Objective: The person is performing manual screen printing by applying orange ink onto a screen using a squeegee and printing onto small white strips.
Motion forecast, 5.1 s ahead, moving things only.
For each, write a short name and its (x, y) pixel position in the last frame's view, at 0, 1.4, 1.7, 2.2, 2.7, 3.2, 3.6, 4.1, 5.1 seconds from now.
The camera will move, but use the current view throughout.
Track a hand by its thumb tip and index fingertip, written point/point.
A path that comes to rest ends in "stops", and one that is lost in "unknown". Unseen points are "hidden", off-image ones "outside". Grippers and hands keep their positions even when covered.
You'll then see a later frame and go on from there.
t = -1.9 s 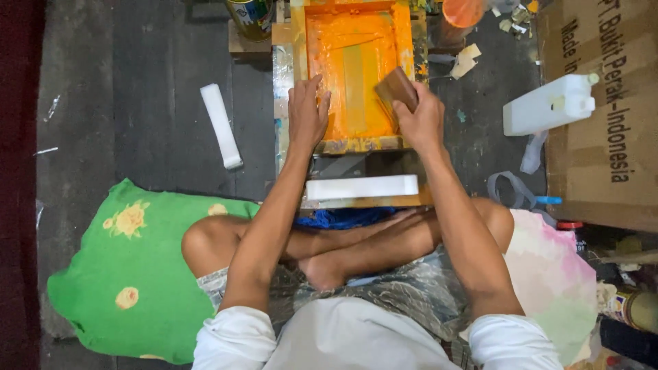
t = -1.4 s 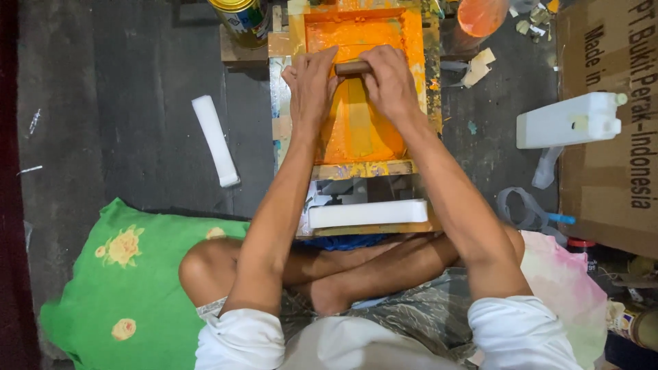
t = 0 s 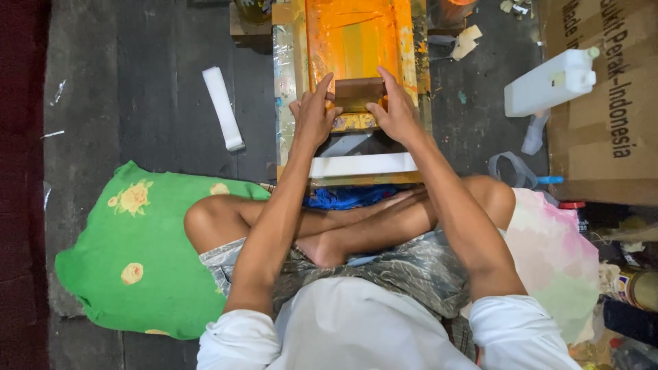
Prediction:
brown wooden squeegee: (359, 92) (353, 90) (355, 106) (355, 96) (353, 32) (352, 25) (352, 80) (355, 102) (350, 23)
left hand: (340, 111)/(328, 76) (328, 99)/(332, 80) (329, 112)/(334, 95) (333, 110)/(332, 86) (331, 52)/(325, 19) (323, 31)/(331, 20) (322, 86)/(333, 72) (330, 113)/(333, 95) (330, 44)/(322, 8)
right hand: (369, 104)/(378, 66) (366, 91)/(364, 82) (367, 110)/(369, 99) (367, 106)/(372, 80) (363, 40)/(373, 7) (364, 23)/(366, 13) (365, 80)/(368, 72) (371, 110)/(373, 93) (362, 32)/outside

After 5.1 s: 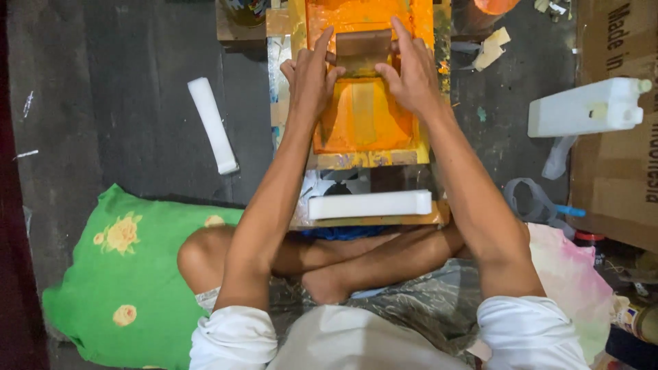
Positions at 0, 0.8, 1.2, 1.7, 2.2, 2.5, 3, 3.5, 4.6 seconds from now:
brown wooden squeegee: (363, 49) (363, 118) (366, 139) (364, 131) (364, 72) (362, 34) (362, 95) (366, 134) (363, 32)
left hand: (338, 67)/(330, 30) (331, 120)/(341, 108) (339, 145)/(339, 133) (344, 144)/(337, 124) (344, 92)/(339, 70) (333, 43)/(337, 31) (325, 99)/(338, 88) (337, 140)/(337, 131) (340, 53)/(335, 26)
right hand: (377, 62)/(392, 20) (379, 122)/(379, 110) (381, 150)/(387, 124) (380, 145)/(388, 120) (382, 86)/(388, 57) (381, 37)/(384, 27) (378, 99)/(382, 88) (383, 143)/(388, 121) (382, 48)/(396, 6)

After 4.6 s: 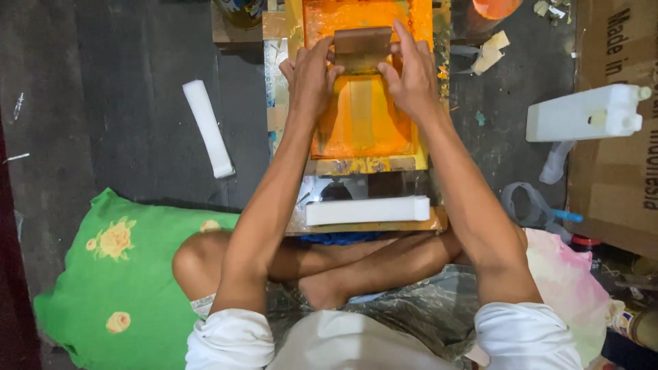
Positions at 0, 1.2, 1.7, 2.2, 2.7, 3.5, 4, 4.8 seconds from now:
brown wooden squeegee: (362, 46) (362, 150) (362, 130) (361, 49) (363, 66) (363, 147) (361, 130) (359, 55)
left hand: (339, 66)/(334, 39) (335, 158)/(337, 141) (338, 146)/(333, 110) (339, 71)/(330, 25) (330, 62)/(344, 55) (337, 155)/(337, 138) (337, 142)/(336, 114) (325, 55)/(334, 44)
right hand: (382, 62)/(396, 22) (380, 162)/(382, 144) (378, 148)/(393, 109) (378, 65)/(393, 21) (385, 67)/(378, 54) (382, 158)/(383, 139) (377, 145)/(388, 108) (380, 56)/(373, 42)

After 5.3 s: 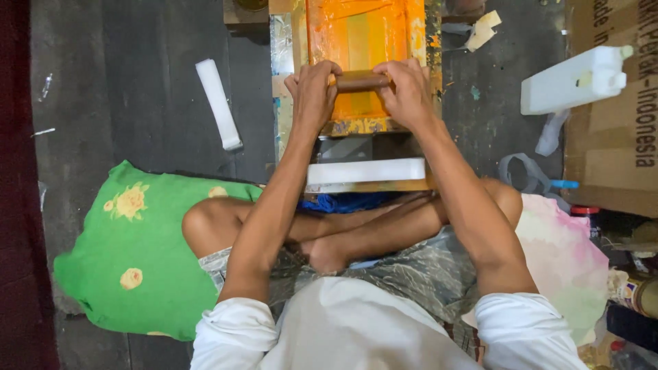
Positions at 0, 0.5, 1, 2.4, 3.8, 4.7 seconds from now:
brown wooden squeegee: (361, 82) (361, 107) (363, 84) (361, 84) (357, 5) (360, 76)
left hand: (326, 89)/(340, 74) (338, 119)/(339, 102) (338, 102)/(338, 67) (330, 84)/(343, 73) (334, 33)/outside (328, 82)/(338, 60)
right hand: (379, 84)/(374, 73) (379, 116)/(379, 96) (377, 99)/(389, 59) (378, 86)/(376, 69) (371, 19)/outside (378, 78)/(370, 68)

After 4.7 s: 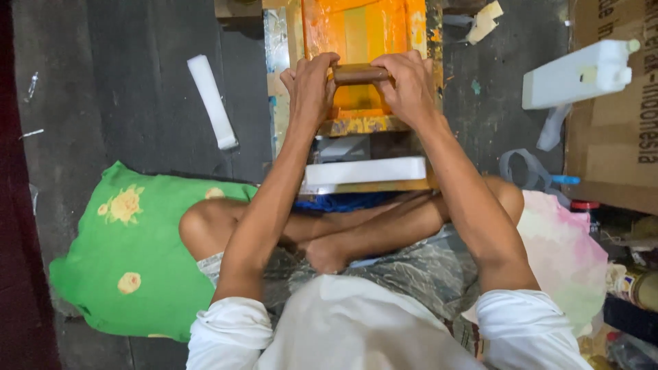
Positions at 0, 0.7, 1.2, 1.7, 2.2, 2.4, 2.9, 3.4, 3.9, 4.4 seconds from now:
brown wooden squeegee: (360, 75) (362, 97) (358, 49) outside (359, 36) (359, 64) (357, 96) (404, 72) (424, 64) (424, 64)
wooden printing screen with orange ink: (358, 45) (358, 45) (358, 45) (358, 45) (358, 45) (358, 45) (358, 45) (358, 45) (363, 60) (361, 38)
left hand: (327, 81)/(337, 58) (338, 109)/(338, 89) (336, 68)/(331, 27) (333, 1)/outside (326, 37)/(335, 26) (324, 66)/(336, 58) (330, 104)/(334, 99) (347, 114)/(308, 77) (317, 132)/(293, 85) (303, 114)/(274, 77)
right hand: (379, 77)/(371, 66) (377, 110)/(381, 78) (373, 64)/(380, 22) outside (376, 36)/(368, 23) (377, 66)/(369, 55) (377, 106)/(366, 79) (407, 89)/(408, 90) (430, 105)/(452, 92) (382, 143)/(376, 139)

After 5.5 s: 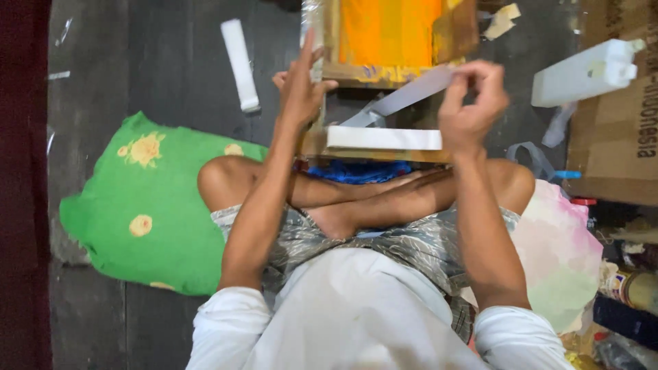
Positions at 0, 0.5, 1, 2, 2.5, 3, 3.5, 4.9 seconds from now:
wooden printing screen with orange ink: (391, 29) (407, 33) stops
single thin white strip: (413, 90) (306, 24) (220, 55) (244, 58) (247, 58) (249, 73) stops
left hand: (340, 82)/(309, 33) (262, 76)/(249, 58) (230, 78)/(235, 77) (248, 71)/(242, 83) (248, 70)/(245, 83) (322, 98)/(328, 93) (374, 138)/(364, 126) (361, 120)/(353, 119)
right hand: (464, 72)/(459, 73) (302, 14)/(304, 22) (238, 77)/(235, 74) (255, 80)/(254, 67) (258, 76)/(257, 61) (386, 99)/(382, 80) (431, 131)/(427, 127) (408, 135)/(409, 126)

